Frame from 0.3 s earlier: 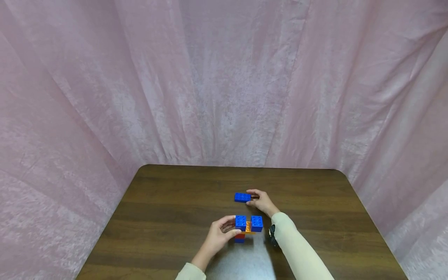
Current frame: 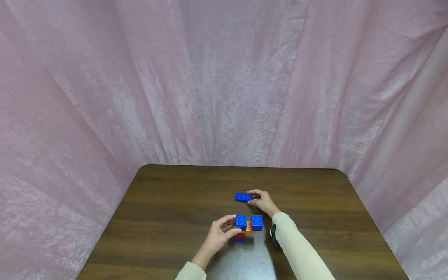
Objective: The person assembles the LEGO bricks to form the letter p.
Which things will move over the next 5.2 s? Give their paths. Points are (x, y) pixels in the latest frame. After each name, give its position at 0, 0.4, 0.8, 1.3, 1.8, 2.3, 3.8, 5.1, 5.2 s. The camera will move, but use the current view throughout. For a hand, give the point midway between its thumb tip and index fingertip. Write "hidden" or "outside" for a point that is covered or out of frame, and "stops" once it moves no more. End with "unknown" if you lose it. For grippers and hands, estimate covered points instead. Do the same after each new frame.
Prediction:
long flat blue LEGO brick: (244, 198) (244, 197) (245, 194) (251, 196) (251, 199) (250, 202) (246, 216) stops
right hand: (245, 196) (247, 196) (248, 194) (254, 195) (256, 198) (255, 202) (251, 216) (241, 216) (242, 216)

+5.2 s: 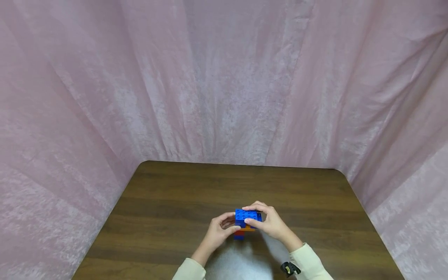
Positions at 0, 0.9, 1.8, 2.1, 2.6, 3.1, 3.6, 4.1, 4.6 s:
long flat blue LEGO brick: (246, 215) (246, 214) (246, 216) (246, 215) (245, 217) (245, 216) (244, 205) (243, 197) (241, 193)
blue, red and orange LEGO assembly: (244, 227) (244, 227) (244, 227) (244, 227) (244, 227) (243, 227) (243, 220) (241, 215) (240, 211)
left hand: (237, 220) (237, 220) (237, 221) (237, 220) (235, 222) (233, 223) (232, 216) (231, 211) (230, 207)
right hand: (242, 214) (243, 214) (248, 215) (248, 214) (257, 216) (259, 218) (257, 210) (255, 204) (253, 199)

